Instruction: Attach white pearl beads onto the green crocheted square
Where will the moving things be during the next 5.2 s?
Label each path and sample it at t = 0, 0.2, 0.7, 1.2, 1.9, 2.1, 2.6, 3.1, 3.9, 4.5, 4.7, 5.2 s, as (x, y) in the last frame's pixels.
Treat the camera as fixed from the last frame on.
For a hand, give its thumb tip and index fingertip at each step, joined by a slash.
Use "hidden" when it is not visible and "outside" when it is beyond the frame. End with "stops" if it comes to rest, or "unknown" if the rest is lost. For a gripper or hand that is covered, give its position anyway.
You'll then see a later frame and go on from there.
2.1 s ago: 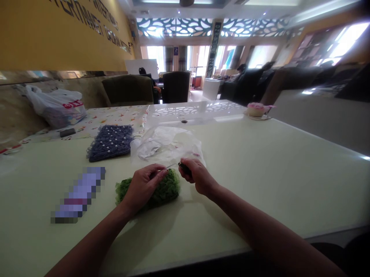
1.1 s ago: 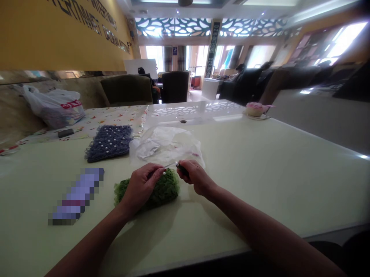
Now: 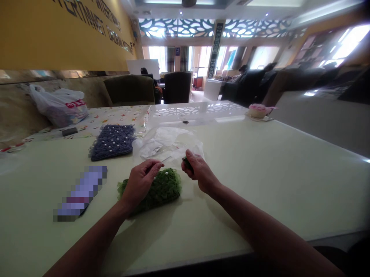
green lighter: (188, 164) (178, 154) hidden hidden hidden hidden hidden (195, 157) (195, 160) (194, 161) (196, 159) (161, 168)
translucent glue stick: (166, 161) (155, 153) (146, 148) (147, 149) (145, 148) (145, 148) (147, 149) (171, 164) (175, 168) (175, 170) (171, 166) (135, 143)
white pearl bead: hidden hidden hidden hidden hidden hidden hidden (183, 162) (182, 165) (182, 167) (183, 164) (149, 177)
left hand: (162, 164)/(164, 167) (150, 156)/(153, 158) (142, 152)/(146, 154) (142, 153)/(147, 155) (141, 152)/(146, 154) (141, 152)/(146, 153) (143, 153)/(148, 157) (165, 168)/(167, 170) (170, 172)/(171, 173) (169, 175)/(170, 172) (164, 169)/(166, 168) (131, 150)/(136, 148)
right hand: (185, 152)/(186, 170) (171, 158)/(175, 163) (145, 151)/(148, 148) (143, 154)/(144, 151) (138, 155)/(140, 152) (139, 155)/(140, 153) (149, 154)/(149, 155) (185, 162)/(185, 161) (183, 167)/(185, 165) (183, 167)/(184, 166) (184, 164)/(186, 164) (156, 175)/(155, 176)

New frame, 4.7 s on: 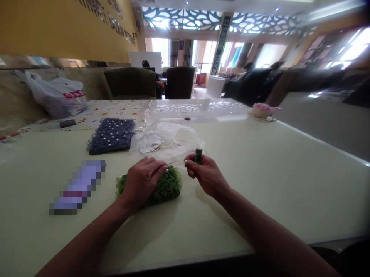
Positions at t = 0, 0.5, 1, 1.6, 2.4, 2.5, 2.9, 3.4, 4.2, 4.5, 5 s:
green lighter: (198, 157) (161, 165) (143, 171) (148, 167) (172, 152) (172, 148) (158, 145) (159, 144) (181, 162) (187, 163) (185, 164)
translucent glue stick: (172, 163) (135, 137) (123, 135) (122, 134) (124, 135) (123, 136) (124, 138) (122, 139) (165, 161) (157, 158) (167, 160)
white pearl bead: (186, 162) (149, 173) hidden hidden (136, 179) (136, 179) (136, 179) (136, 179) hidden hidden hidden
white pearl bead: hidden hidden hidden hidden hidden hidden hidden hidden (171, 168) (164, 164) (166, 168)
left hand: (165, 166)/(166, 165) (131, 145)/(136, 143) (118, 142)/(127, 140) (117, 141)/(126, 140) (118, 141)/(128, 143) (118, 142)/(129, 144) (119, 144)/(129, 146) (129, 146)/(131, 145) (169, 168)/(167, 171) (164, 164)/(162, 165) (167, 167)/(166, 169)
right hand: (186, 161)/(187, 161) (156, 172)/(155, 173) (143, 177)/(146, 181) (148, 172)/(147, 176) (167, 155)/(167, 157) (167, 151)/(169, 155) (154, 148)/(157, 146) (154, 150)/(156, 150) (170, 165)/(176, 172) (187, 147)/(179, 166) (182, 151)/(183, 169)

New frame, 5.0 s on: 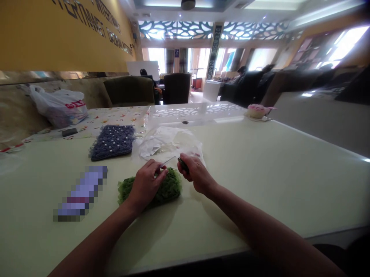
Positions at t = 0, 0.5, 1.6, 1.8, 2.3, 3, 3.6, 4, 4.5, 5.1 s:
green lighter: (184, 165) (183, 166) (184, 163) (178, 172) (194, 154) (194, 154) (192, 152) (192, 152) (189, 156) (134, 175)
translucent glue stick: (167, 162) (168, 163) (164, 161) (162, 161) (168, 159) (171, 161) (171, 163) (172, 162) (135, 142) (102, 139)
white pearl bead: (166, 170) (167, 170) (167, 168) (168, 168) (180, 154) (179, 156) (179, 157) (179, 157) (176, 160) hidden
left hand: (167, 169)/(166, 171) (167, 170)/(167, 171) (168, 167)/(167, 172) (169, 168)/(168, 174) (165, 164)/(171, 171) (168, 167)/(173, 170) (166, 168)/(170, 168) (166, 169)/(170, 167) (131, 148)/(140, 148) (101, 143)/(109, 141)
right hand: (181, 153)/(183, 170) (181, 156)/(183, 171) (173, 164)/(174, 168) (171, 172)/(167, 172) (181, 156)/(181, 158) (180, 157)/(180, 158) (180, 157)/(181, 159) (180, 157)/(181, 158) (176, 161)/(177, 162) (133, 181)/(132, 184)

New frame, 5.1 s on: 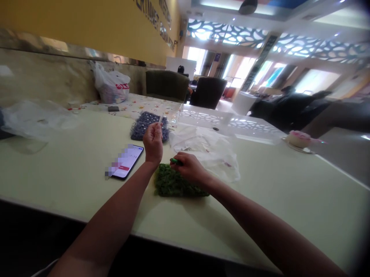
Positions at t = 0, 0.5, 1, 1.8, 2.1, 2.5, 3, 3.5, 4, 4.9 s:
green lighter: (175, 162) (169, 165) (174, 162) (220, 159) (203, 150) (208, 152) (217, 156) (230, 163) (230, 166) (226, 166)
translucent glue stick: (160, 122) (162, 122) (167, 123) (175, 124) (185, 133) (188, 134) (188, 132) (204, 154) (208, 157) (202, 154)
right hand: (173, 166)/(172, 168) (170, 169)/(167, 169) (174, 165)/(174, 168) (214, 159)/(219, 166) (201, 152)/(200, 154) (183, 145)/(186, 143) (186, 147)/(186, 147) (219, 162)/(217, 168) (219, 166)/(215, 168) (227, 160)/(217, 172)

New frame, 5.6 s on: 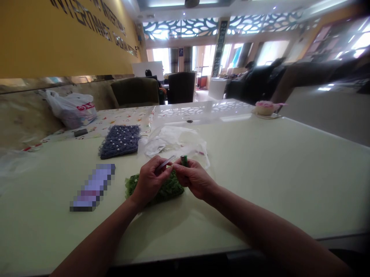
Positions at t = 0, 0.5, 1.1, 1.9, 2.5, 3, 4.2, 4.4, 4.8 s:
green lighter: (185, 162) (185, 165) (182, 170) (181, 171) (190, 158) (208, 144) (207, 146) (202, 144) (179, 177)
translucent glue stick: (166, 162) (159, 156) (160, 156) (160, 158) (160, 157) (168, 168) (159, 159) (153, 149) (139, 147)
white pearl bead: (172, 166) (169, 163) (169, 163) (171, 164) (169, 164) (167, 176) stops
left hand: (172, 167)/(171, 168) (170, 164)/(167, 165) (170, 164)/(167, 164) (170, 165)/(168, 165) (168, 165)/(166, 165) (166, 176)/(164, 177) (164, 165)/(163, 166) (157, 157)/(157, 158) (147, 152)/(148, 152)
right hand: (174, 165)/(178, 169) (183, 150)/(176, 168) (178, 158)/(179, 176) (177, 162)/(180, 177) (189, 144)/(186, 163) (212, 128)/(203, 146) (211, 130)/(201, 147) (192, 143)/(195, 152) (178, 178)/(165, 175)

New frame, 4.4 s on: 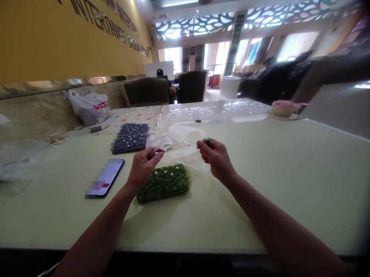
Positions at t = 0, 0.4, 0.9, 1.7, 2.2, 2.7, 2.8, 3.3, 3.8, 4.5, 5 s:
green lighter: (208, 143) (184, 175) (189, 161) hidden hidden (185, 158) (188, 160) (194, 162) stops
translucent glue stick: (160, 146) (147, 143) (139, 142) (129, 139) (129, 139) (163, 153) (164, 153) (170, 160) (170, 161) (168, 161) (172, 162)
left hand: (164, 153)/(163, 154) (154, 148)/(155, 149) (147, 146)/(150, 146) (136, 143)/(140, 142) (136, 143)/(140, 142) (170, 159)/(171, 159) (174, 162)/(174, 160) (178, 167)/(178, 164) stops
right hand: (199, 141)/(201, 150) (183, 176)/(171, 172) (185, 163)/(180, 162) unknown

